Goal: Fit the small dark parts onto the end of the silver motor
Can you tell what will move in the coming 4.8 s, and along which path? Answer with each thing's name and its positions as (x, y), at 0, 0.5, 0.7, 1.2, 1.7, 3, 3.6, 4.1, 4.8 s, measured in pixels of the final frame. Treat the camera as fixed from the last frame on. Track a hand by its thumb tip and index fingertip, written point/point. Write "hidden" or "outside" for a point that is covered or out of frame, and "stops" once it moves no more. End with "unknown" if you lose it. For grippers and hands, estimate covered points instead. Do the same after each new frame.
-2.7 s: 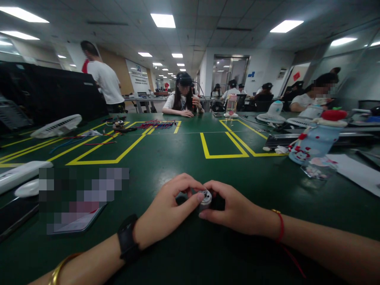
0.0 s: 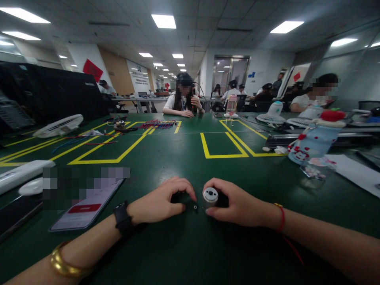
small dark ring part: (195, 207) (196, 208) (196, 208) (196, 189) (207, 192) (207, 189) (206, 189) (207, 193) (208, 193)
left hand: (185, 207)/(196, 202) (194, 212)/(197, 206) (196, 212)/(197, 207) (195, 191)/(197, 191) (202, 191)/(210, 190) (198, 188)/(210, 188) (193, 182)/(208, 190) (184, 172)/(197, 175) (192, 176)/(200, 180)

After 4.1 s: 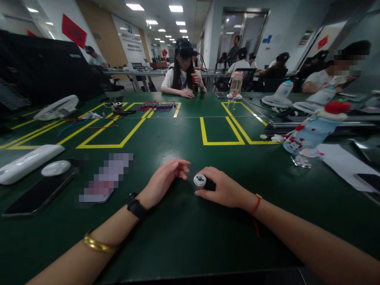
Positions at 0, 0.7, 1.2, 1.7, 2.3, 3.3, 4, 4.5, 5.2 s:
small dark ring part: (199, 179) (200, 179) (201, 179) (200, 180) (198, 173) (198, 171) (192, 182) (190, 186) (190, 186)
left hand: (179, 162)/(191, 164) (187, 166)/(194, 169) (194, 175)/(203, 174) (193, 170)/(203, 170) (197, 173)/(203, 175) (197, 171)/(200, 174) (190, 183)/(194, 185) (182, 171)/(189, 169) (158, 154)/(148, 171)
right hand: (196, 194)/(194, 181) (198, 195)/(197, 182) (199, 195)/(200, 185) (199, 195)/(197, 183) (199, 194)/(194, 182) (198, 191)/(195, 180) (201, 194)/(195, 180) (202, 194)/(195, 180) (208, 194)/(201, 177)

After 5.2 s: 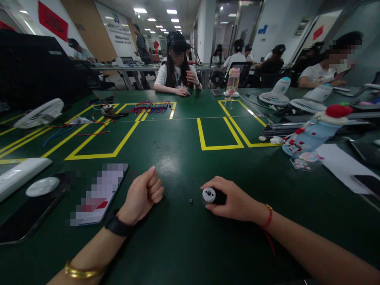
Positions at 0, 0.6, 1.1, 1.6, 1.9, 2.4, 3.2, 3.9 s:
small dark ring part: (191, 200) (191, 200) (191, 200) (192, 199) (197, 190) (210, 192) stops
left hand: (156, 168)/(146, 187) (151, 170)/(152, 176) (181, 189)/(163, 194) (190, 200)/(192, 199) (195, 192)/(200, 189) (207, 192)/(212, 193) (203, 202)/(215, 190) (177, 164)/(182, 175)
right hand: (210, 209)/(202, 191) (229, 167)/(245, 171) (232, 178)/(239, 176) (212, 208)/(208, 192) stops

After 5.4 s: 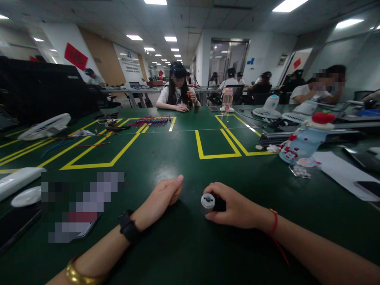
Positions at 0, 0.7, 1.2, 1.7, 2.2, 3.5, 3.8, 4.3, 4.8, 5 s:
small dark ring part: (208, 199) (206, 200) (207, 199) (192, 206) (192, 210) stops
left hand: (183, 177)/(174, 197) (189, 186)/(185, 199) (205, 195)/(208, 201) (188, 203)/(192, 208) (188, 207)/(194, 210) (188, 200)/(193, 197) (191, 188)/(195, 190) (190, 191)/(195, 193) (190, 190)/(197, 191) (193, 192)/(202, 190)

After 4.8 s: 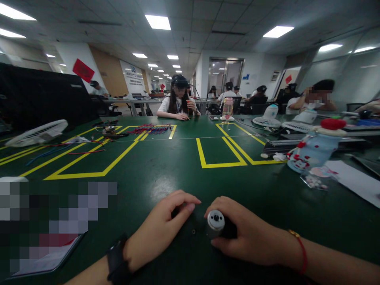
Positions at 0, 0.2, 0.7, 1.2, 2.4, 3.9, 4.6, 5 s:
silver cylindrical motor: (215, 226) (215, 225) (215, 225) (207, 226) (209, 227) (211, 224) (211, 224) (214, 225)
small dark ring part: (194, 231) (194, 231) (195, 231) (208, 217) (209, 219) (193, 208) (193, 231) (193, 233)
left hand: (194, 205)/(202, 206) (198, 207)/(208, 205) (195, 233)/(199, 229) (203, 217)/(216, 213) (177, 188)/(186, 194) (191, 208)/(197, 211) (193, 230)/(200, 230) (181, 194)/(188, 193)
right hand: (220, 244)/(209, 224) (220, 244)/(210, 225) (220, 244)/(209, 225) (206, 246)/(204, 225) (213, 247)/(203, 215) (215, 240)/(205, 224) (215, 242)/(205, 225) (218, 244)/(207, 223)

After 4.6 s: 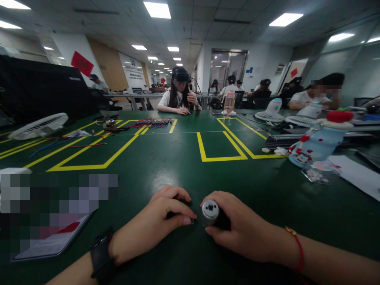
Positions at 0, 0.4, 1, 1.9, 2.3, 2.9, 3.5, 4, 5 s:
small dark ring part: (192, 221) (192, 222) (192, 222) (198, 210) (207, 206) (207, 209) (210, 208) stops
left hand: (192, 220)/(199, 220) (181, 186)/(187, 185) (186, 205)/(193, 202) (197, 210)/(203, 209) (204, 206)/(216, 205) (204, 209)/(218, 200) (186, 196)/(194, 197) (184, 195)/(190, 193) (192, 204)/(201, 199)
right hand: (214, 232)/(204, 215) (216, 233)/(206, 213) (215, 233)/(205, 211) (215, 233)/(205, 213) (207, 236)/(202, 214) (207, 235)/(200, 213) (212, 234)/(204, 213) stops

